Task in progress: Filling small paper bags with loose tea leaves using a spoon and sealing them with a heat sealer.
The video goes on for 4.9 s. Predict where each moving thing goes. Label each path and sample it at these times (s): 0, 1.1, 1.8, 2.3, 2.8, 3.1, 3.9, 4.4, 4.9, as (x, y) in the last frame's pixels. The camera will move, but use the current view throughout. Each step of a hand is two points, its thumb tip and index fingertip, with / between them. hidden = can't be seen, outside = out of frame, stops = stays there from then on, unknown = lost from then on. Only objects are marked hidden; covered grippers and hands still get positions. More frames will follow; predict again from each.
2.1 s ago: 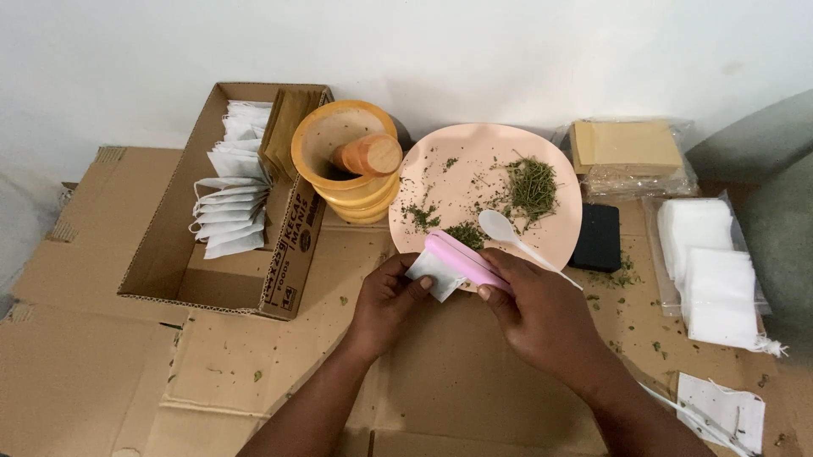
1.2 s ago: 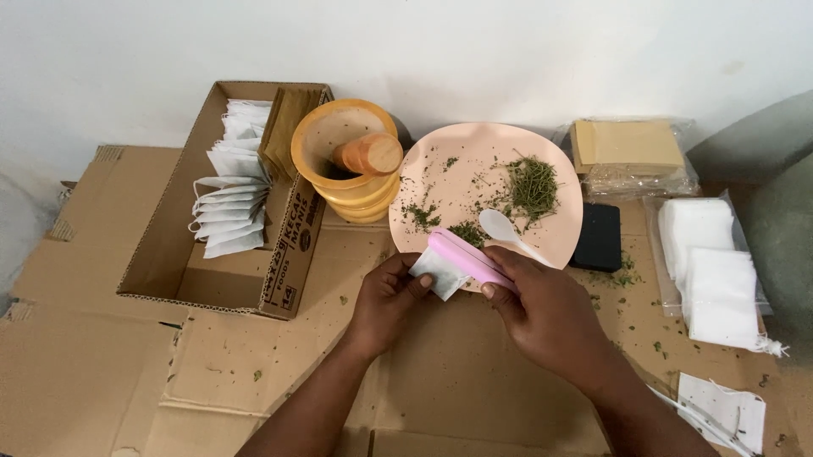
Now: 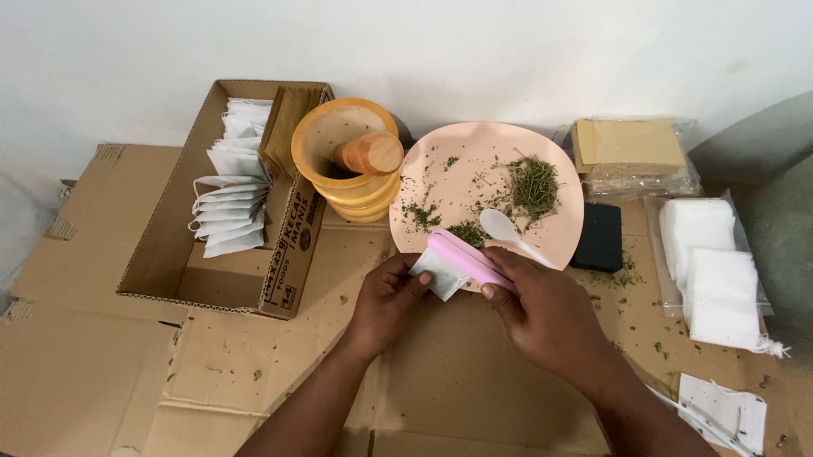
pink heat sealer: (480, 267) (481, 267) (481, 267) (481, 267) (481, 268) (535, 236) (648, 259) (648, 258) (655, 254)
filled white tea bag: (440, 273) (440, 273) (440, 273) (440, 274) (439, 275) (441, 267) (442, 266) (428, 261) (419, 270)
left hand: (429, 274)/(436, 262) (430, 276)/(436, 262) (430, 276)/(437, 264) (430, 275)/(437, 266) (430, 276)/(435, 263) (428, 271)/(433, 262) (428, 275)/(433, 264) (408, 270)/(411, 260) (397, 272)/(401, 262)
right hand: (487, 290)/(489, 250) (487, 291)/(489, 250) (488, 290)/(490, 250) (487, 290)/(488, 251) (485, 292)/(484, 252) (536, 260)/(534, 212) (628, 260)/(656, 257) (627, 244)/(653, 252) (617, 200)/(628, 201)

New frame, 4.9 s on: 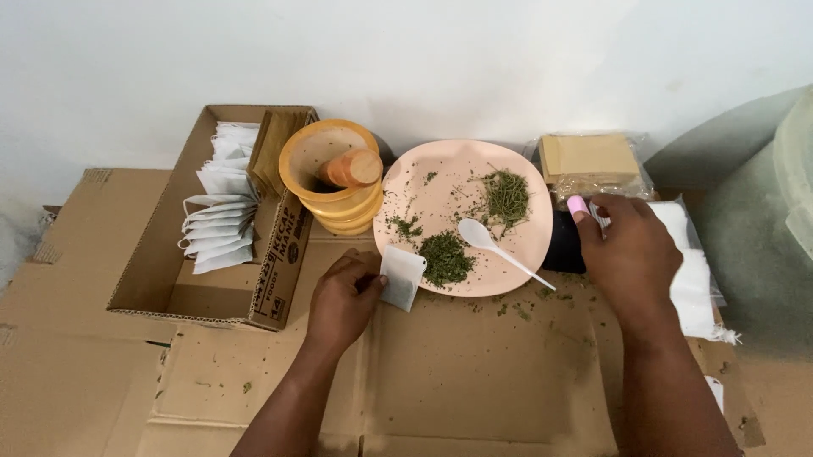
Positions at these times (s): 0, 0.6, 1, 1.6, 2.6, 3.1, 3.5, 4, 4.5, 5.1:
brown paper pouch: (591, 155) (591, 155) (584, 153) (571, 153) (557, 157) (520, 173) (517, 222) (475, 251) (472, 258) (476, 268)
left hand: (381, 280)/(385, 271) (376, 265)/(376, 259) (375, 266)/(374, 258) (373, 265)/(375, 260) (378, 265)/(377, 261) (360, 260)/(366, 256) (440, 260)/(454, 246) (456, 255)/(450, 236) (456, 256)/(453, 238) (459, 258)/(464, 249)
right hand: (578, 205)/(589, 206) (552, 181)/(566, 176) (549, 176)/(560, 179) (555, 171)/(558, 177) (534, 179)/(541, 182) (519, 187)/(513, 190) (531, 256)/(522, 259) (532, 264)/(528, 242) (494, 248)/(496, 219) (504, 246)/(501, 230)

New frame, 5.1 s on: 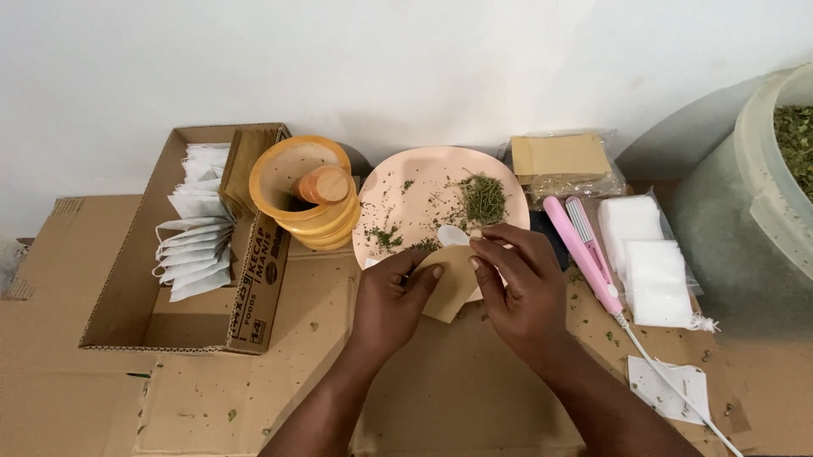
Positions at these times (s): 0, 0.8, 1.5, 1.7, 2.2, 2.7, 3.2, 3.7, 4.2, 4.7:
brown paper pouch: (446, 281) (448, 276) (444, 286) (446, 287) (449, 285) (449, 278) (447, 275) (441, 293) (447, 301) (445, 308)
left hand: (435, 268)/(440, 258) (436, 268)/(439, 259) (427, 259)/(437, 270) (430, 263)/(439, 272) (450, 276)/(451, 257) (443, 283)/(439, 255) (440, 277)/(434, 251) (430, 268)/(427, 252) (431, 270)/(429, 258) (435, 274)/(435, 261)
right hand: (477, 254)/(472, 239) (474, 257)/(472, 234) (470, 260)/(465, 250) (472, 260)/(467, 249) (485, 260)/(481, 242) (486, 256)/(483, 233) (482, 268)/(481, 240) (466, 285)/(463, 254) (473, 287)/(457, 277) (469, 303)/(456, 287)

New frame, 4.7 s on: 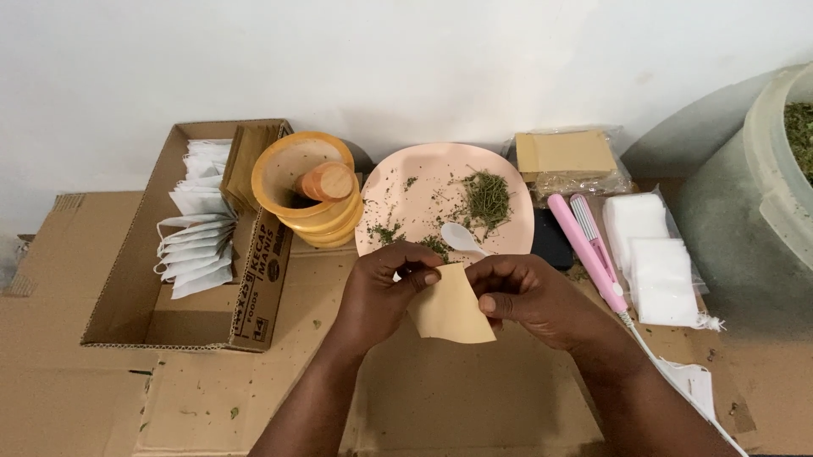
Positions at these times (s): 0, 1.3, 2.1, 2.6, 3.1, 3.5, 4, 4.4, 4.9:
left hand: (438, 271)/(438, 259) (444, 274)/(446, 264) (443, 271)/(447, 261) (454, 287)/(448, 264) stops

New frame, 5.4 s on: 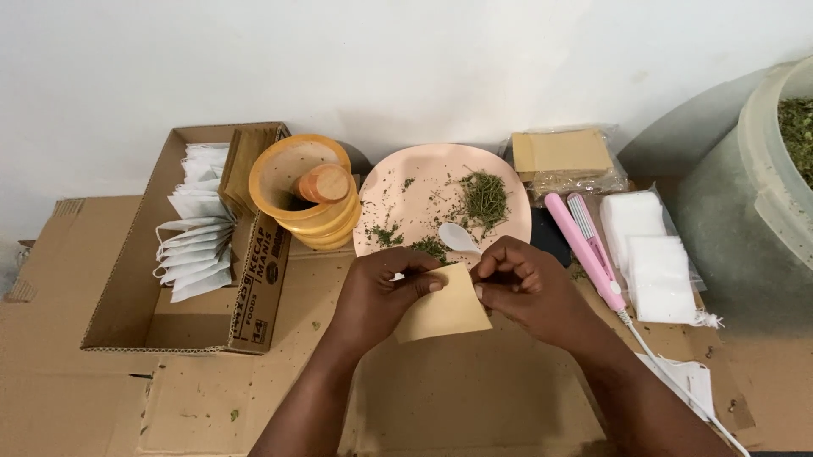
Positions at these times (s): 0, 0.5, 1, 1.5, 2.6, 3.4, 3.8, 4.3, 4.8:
brown paper pouch: (443, 305) (446, 304) (444, 305) (445, 307) (446, 261) (441, 255) (441, 251) (444, 257) (436, 255)
left hand: (442, 280)/(438, 260) (438, 277)/(437, 261) (437, 275)/(437, 260) (438, 279)/(438, 262) (441, 281)/(441, 247) (425, 256)/(415, 239) (401, 247)/(406, 233) (392, 242)/(408, 257) (386, 239)/(399, 248)
right hand: (478, 289)/(481, 275) (482, 280)/(478, 272) (479, 291)/(479, 279) (475, 291)/(476, 281) (492, 247)/(499, 249) (483, 258)/(484, 260) (489, 252)/(483, 246) (491, 264)/(477, 263) (494, 264)/(478, 265)

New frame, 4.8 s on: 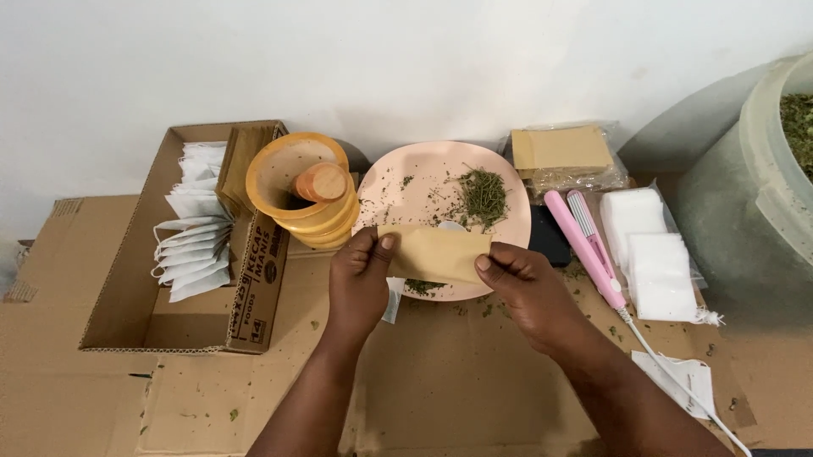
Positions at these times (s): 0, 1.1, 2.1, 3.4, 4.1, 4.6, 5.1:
filled white tea bag: (389, 298) hidden hidden (382, 293) (392, 274) (424, 266) (426, 270)
brown paper pouch: (434, 254) (435, 262) (431, 270) (343, 295) (338, 295) (359, 292) (371, 288)
left hand: (384, 238)/(398, 247) (424, 295)/(434, 218) (434, 300)/(436, 231) (359, 325)/(339, 257) (355, 324)/(332, 257) (372, 322)/(354, 260) (385, 318)/(365, 255)
right hand: (494, 262)/(477, 264) (476, 265)/(456, 248) (478, 269)/(458, 258) (398, 263)/(391, 247) (397, 262)/(402, 255) (445, 245)/(441, 245) (445, 247)/(443, 245)

